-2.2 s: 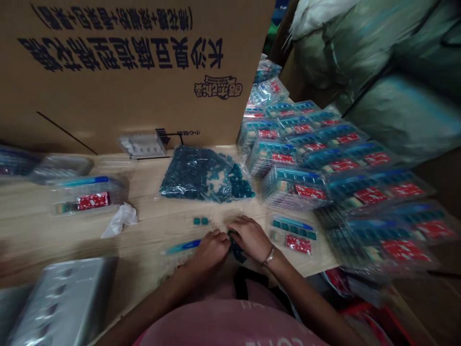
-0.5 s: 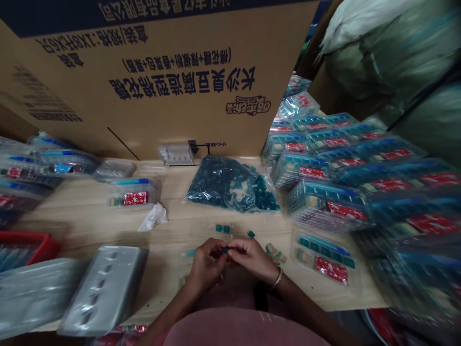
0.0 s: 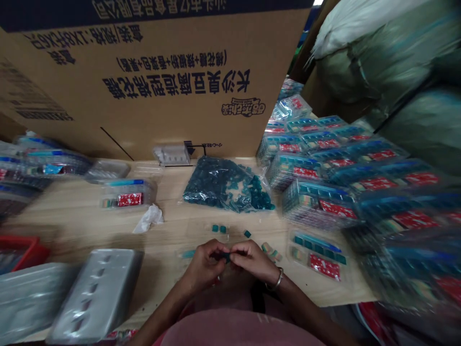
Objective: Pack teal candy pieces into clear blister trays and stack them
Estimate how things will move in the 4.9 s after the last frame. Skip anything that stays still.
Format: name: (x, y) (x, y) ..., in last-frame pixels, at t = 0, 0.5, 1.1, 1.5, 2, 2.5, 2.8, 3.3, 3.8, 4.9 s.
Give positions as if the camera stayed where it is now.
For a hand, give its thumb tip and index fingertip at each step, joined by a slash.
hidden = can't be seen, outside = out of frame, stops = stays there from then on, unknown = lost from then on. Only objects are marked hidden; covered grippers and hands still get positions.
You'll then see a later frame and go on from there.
teal square candy: (228, 256) (215, 259) (209, 241) (206, 231) stops
teal square candy: hidden hidden hidden hidden (234, 258) (220, 261) (210, 259) (196, 249) (196, 232) (200, 231)
left hand: (226, 260)/(230, 254) (216, 259)/(215, 261) (196, 237)/(200, 238) (197, 237)/(200, 238) (231, 259)/(232, 252) (221, 264)/(222, 260) (210, 262)/(213, 257) (198, 252)/(194, 248) (187, 237)/(191, 232) (197, 235)/(201, 237)
right hand: (227, 257)/(231, 265) (216, 257)/(219, 257) (209, 230)/(208, 233) (235, 230)/(233, 233) (238, 256)/(236, 258) (228, 262)/(223, 264) (217, 259)/(217, 259) (199, 254)/(201, 248) (200, 234)/(197, 237) (239, 227)/(237, 230)

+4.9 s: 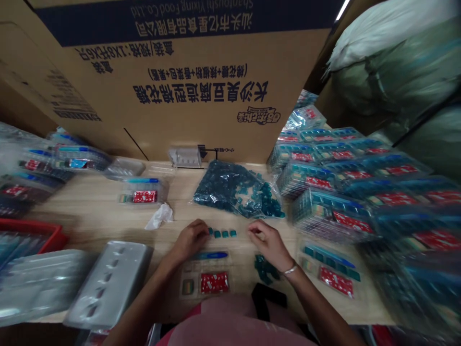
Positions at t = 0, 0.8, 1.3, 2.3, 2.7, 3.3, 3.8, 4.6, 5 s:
narrow clear candy insert tray: (217, 234) (220, 234) (218, 235) (218, 235) (220, 233) (214, 235) (207, 266) (220, 266) (215, 267)
crumpled white tissue: (160, 216) (160, 216) (160, 216) (160, 216) (160, 216) (160, 216) (160, 216) (213, 232) (214, 233)
teal square candy: (217, 234) (217, 234) (217, 234) (219, 233) (220, 233) (215, 235) (206, 266) hidden hidden
teal square candy: (210, 232) (212, 235) (210, 235) (212, 233) (212, 232) (207, 236) (198, 267) hidden hidden
teal square candy: hidden (257, 249) (241, 255) (201, 237) (204, 231) (198, 237) (189, 269) hidden hidden
left hand: (207, 236)/(210, 237) (210, 239)/(214, 236) (215, 257)/(217, 249) (198, 239)/(199, 236) (200, 231)/(199, 228) (195, 224)/(196, 229) (182, 314)/(189, 290) (216, 239)/(217, 231) (220, 241)/(222, 239)
right hand: (249, 231)/(247, 234) (261, 251)/(256, 250) (247, 258)/(242, 254) (203, 240)/(201, 238) (240, 227)/(238, 227) (234, 226)/(230, 214) (240, 289)/(222, 286) (221, 238)/(211, 231) (214, 251)/(211, 249)

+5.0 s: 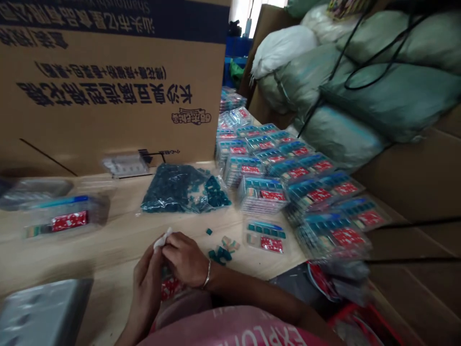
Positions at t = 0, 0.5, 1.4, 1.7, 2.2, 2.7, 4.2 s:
clear blister tray with red packet and blue stick: (169, 284) (164, 288) (166, 276) (183, 267) (264, 234) hidden (272, 233)
narrow clear candy insert tray: (164, 274) (161, 278) (162, 267) (182, 259) (266, 226) hidden (267, 230)
crumpled white tissue: (163, 240) (105, 246) (90, 255) stops
clear blister tray with red packet and blue stick: (61, 216) (61, 216) (61, 216) (61, 216) (61, 216) (70, 217) (179, 259)
teal square candy: hidden (163, 277) (163, 267) (182, 258) hidden hidden hidden
teal square candy: hidden (152, 283) (152, 273) (172, 263) hidden hidden hidden
teal square candy: hidden hidden (142, 280) (162, 268) hidden hidden hidden
left hand: (161, 246)/(168, 244) (140, 258)/(130, 242) (143, 290)/(136, 277) (167, 273)/(157, 260) (254, 232)/(254, 220) (71, 236)/(77, 198) (172, 281)/(167, 251)
right hand: (160, 259)/(158, 258) (170, 286)/(163, 259) (183, 261)/(178, 253) (206, 255)/(199, 243) (276, 234)/(274, 225) unknown

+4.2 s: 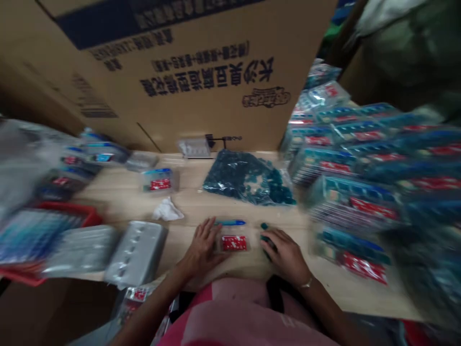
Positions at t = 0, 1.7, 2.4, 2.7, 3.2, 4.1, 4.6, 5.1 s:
clear blister tray with red packet and blue stick: (229, 237) hidden (225, 235) (227, 237) (202, 216) stops
narrow clear candy insert tray: hidden (139, 159) (135, 146) (127, 163) (237, 230) (236, 243) (238, 236) (238, 236)
teal square candy: hidden hidden hidden hidden hidden (252, 231) (247, 236) (244, 241)
left hand: (221, 253)/(219, 227) (143, 164)/(140, 164) (133, 139)/(132, 139) (124, 165)/(125, 168) (216, 279)/(226, 281) (216, 254)/(224, 253) (219, 245)/(226, 248) (244, 244)/(249, 241)

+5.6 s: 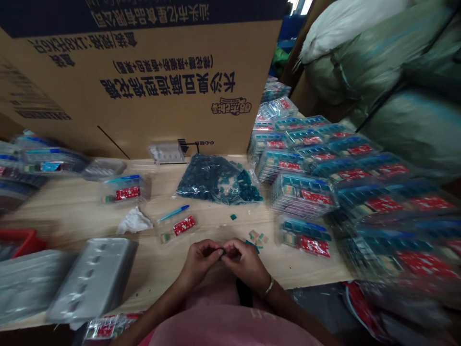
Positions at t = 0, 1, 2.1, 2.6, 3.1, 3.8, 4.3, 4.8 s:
teal square candy: (223, 252) (227, 237) hidden hidden hidden (233, 240) stops
teal square candy: hidden hidden hidden (246, 248) (242, 249) (235, 254) (228, 261) (222, 243)
left hand: (223, 252)/(221, 252) (217, 254)/(220, 240) (239, 250)/(240, 245) (244, 252)/(238, 248) (243, 257)/(239, 249) (234, 260)/(235, 250) (226, 261)/(226, 259) (210, 251)/(213, 246)
right hand: (224, 258)/(222, 252) (229, 239)/(225, 243) (261, 260)/(253, 254) (242, 251)/(239, 245) (238, 252)/(242, 249) (232, 260)/(235, 253) (230, 264)/(233, 259) (222, 247)/(220, 252)

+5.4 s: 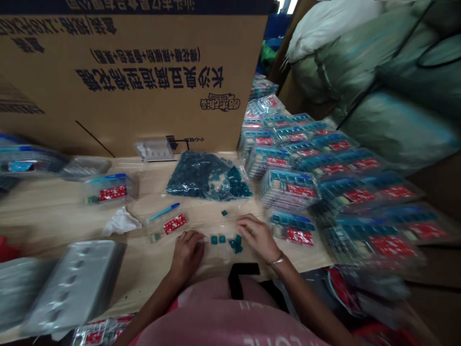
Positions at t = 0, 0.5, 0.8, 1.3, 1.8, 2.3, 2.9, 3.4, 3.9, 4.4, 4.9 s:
teal square candy: hidden (236, 238) (221, 255) (215, 247) (211, 240) (206, 234) (206, 234) (206, 234) (206, 234) (206, 234) hidden
teal square candy: hidden hidden hidden hidden (237, 248) (223, 255) (195, 244) (196, 245) (199, 254) (196, 254) (196, 235)
left hand: (200, 243)/(205, 239) (213, 242)/(215, 240) (223, 256)/(220, 250) (199, 240)/(201, 244) (215, 243)/(218, 247) (219, 258)/(227, 251) (190, 249)/(194, 250) (196, 247)/(197, 244) (201, 258)/(201, 255) (195, 248)/(189, 260) (192, 241)/(195, 243)
right hand: (237, 229)/(233, 231) (238, 243)/(234, 238) (223, 258)/(221, 255) (204, 239)/(202, 244) (243, 253)/(236, 247) (224, 258)/(226, 254) (199, 239)/(199, 243) (204, 248)/(199, 247) (206, 258)/(202, 261) (199, 260)/(199, 256) (201, 238)/(196, 239)

